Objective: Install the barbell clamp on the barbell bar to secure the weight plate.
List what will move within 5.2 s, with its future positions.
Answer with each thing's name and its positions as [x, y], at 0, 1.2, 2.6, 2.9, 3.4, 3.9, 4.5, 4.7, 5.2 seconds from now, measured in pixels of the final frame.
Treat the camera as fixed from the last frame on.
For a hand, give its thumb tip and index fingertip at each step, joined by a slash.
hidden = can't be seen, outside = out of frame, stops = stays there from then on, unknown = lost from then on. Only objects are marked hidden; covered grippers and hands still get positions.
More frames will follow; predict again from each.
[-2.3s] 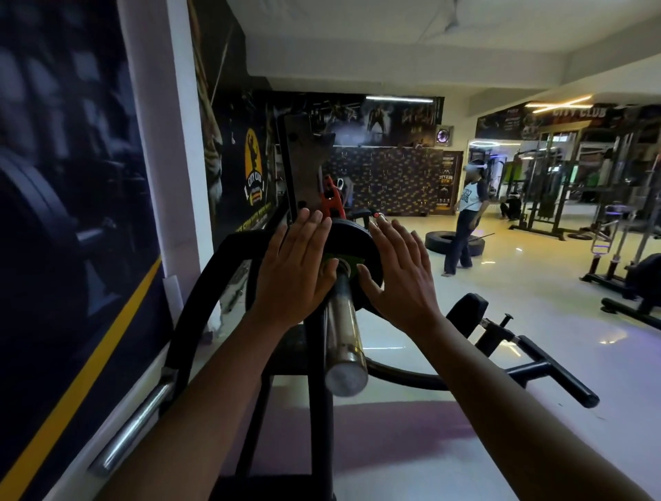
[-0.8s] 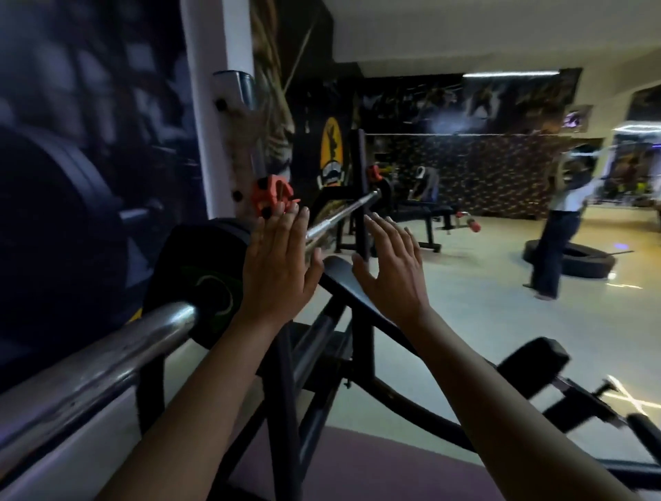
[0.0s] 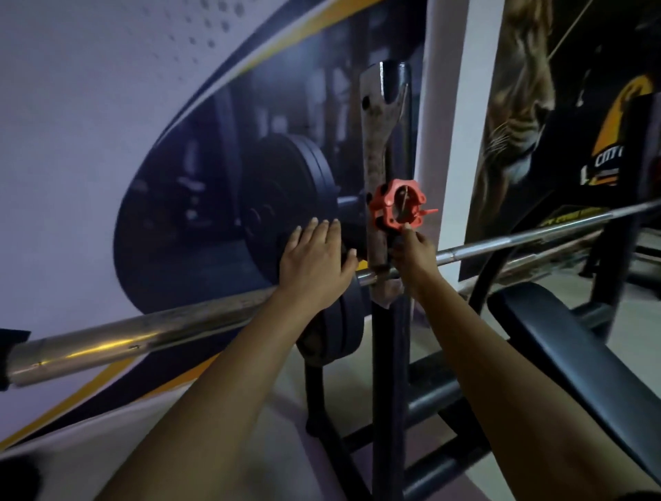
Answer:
red barbell clamp: [400, 205] [187, 285] [124, 335] [234, 305] [279, 293] [278, 297] [286, 297] stops
left hand: [352, 247]/[334, 215] [157, 238]/[150, 281] [98, 322]/[128, 305] [205, 297]/[229, 286] [263, 284]/[281, 277] [261, 281]/[278, 276] [278, 256]/[288, 217] [282, 261]/[290, 222] [277, 259]/[286, 225]
right hand: [402, 226]/[395, 234] [180, 290]/[193, 278] [83, 348]/[113, 322] [209, 321]/[239, 305] [256, 284]/[275, 289] [270, 259]/[283, 280] [276, 332]/[296, 286] [277, 331]/[294, 303] [271, 340]/[289, 310]

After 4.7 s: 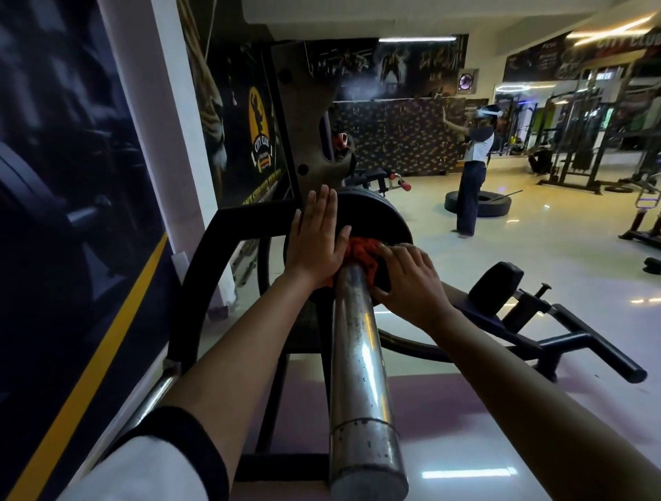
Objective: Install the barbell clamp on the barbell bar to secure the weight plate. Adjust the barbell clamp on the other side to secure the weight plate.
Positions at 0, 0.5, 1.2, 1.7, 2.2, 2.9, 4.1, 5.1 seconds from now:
left hand: [346, 226]/[330, 190] [343, 226]/[327, 194] [344, 258]/[329, 196] [481, 427]/[471, 320] outside outside outside [623, 221]/[612, 215]
right hand: [371, 286]/[386, 248] [373, 295]/[383, 257] [400, 262]/[415, 212] [583, 416]/[628, 336] outside outside outside [632, 220]/[625, 214]

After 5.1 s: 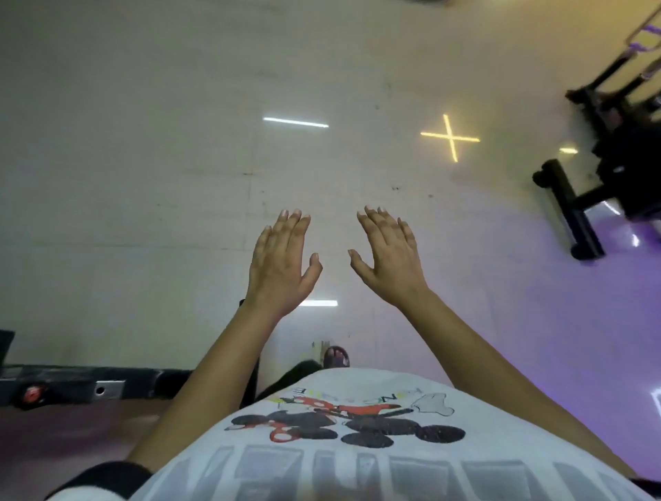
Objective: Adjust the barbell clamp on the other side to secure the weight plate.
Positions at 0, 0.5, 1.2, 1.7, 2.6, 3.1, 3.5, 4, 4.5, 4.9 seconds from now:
left hand: [312, 254]/[304, 216] [230, 92]/[210, 65] outside outside unknown
right hand: [353, 248]/[362, 212] [264, 87]/[259, 55] outside outside unknown

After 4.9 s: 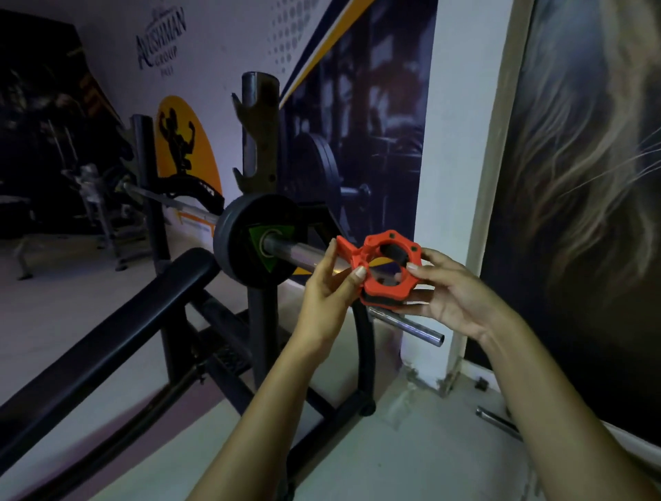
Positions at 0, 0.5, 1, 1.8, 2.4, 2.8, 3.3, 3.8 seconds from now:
red barbell clamp: [385, 268] [406, 296] [346, 269] [283, 240] [278, 241] stops
left hand: [358, 273]/[336, 238] [409, 301]/[386, 254] [343, 271]/[325, 256] [283, 227]/[277, 225] [262, 212]/[270, 227] [269, 222]/[267, 242] [265, 237]/[250, 255] [264, 242]/[257, 251]
right hand: [405, 268]/[395, 252] [423, 297]/[415, 279] [369, 266]/[356, 266] [291, 230]/[292, 239] [284, 234]/[278, 242] [288, 224]/[294, 203] [276, 222]/[288, 191] [279, 221]/[290, 193]

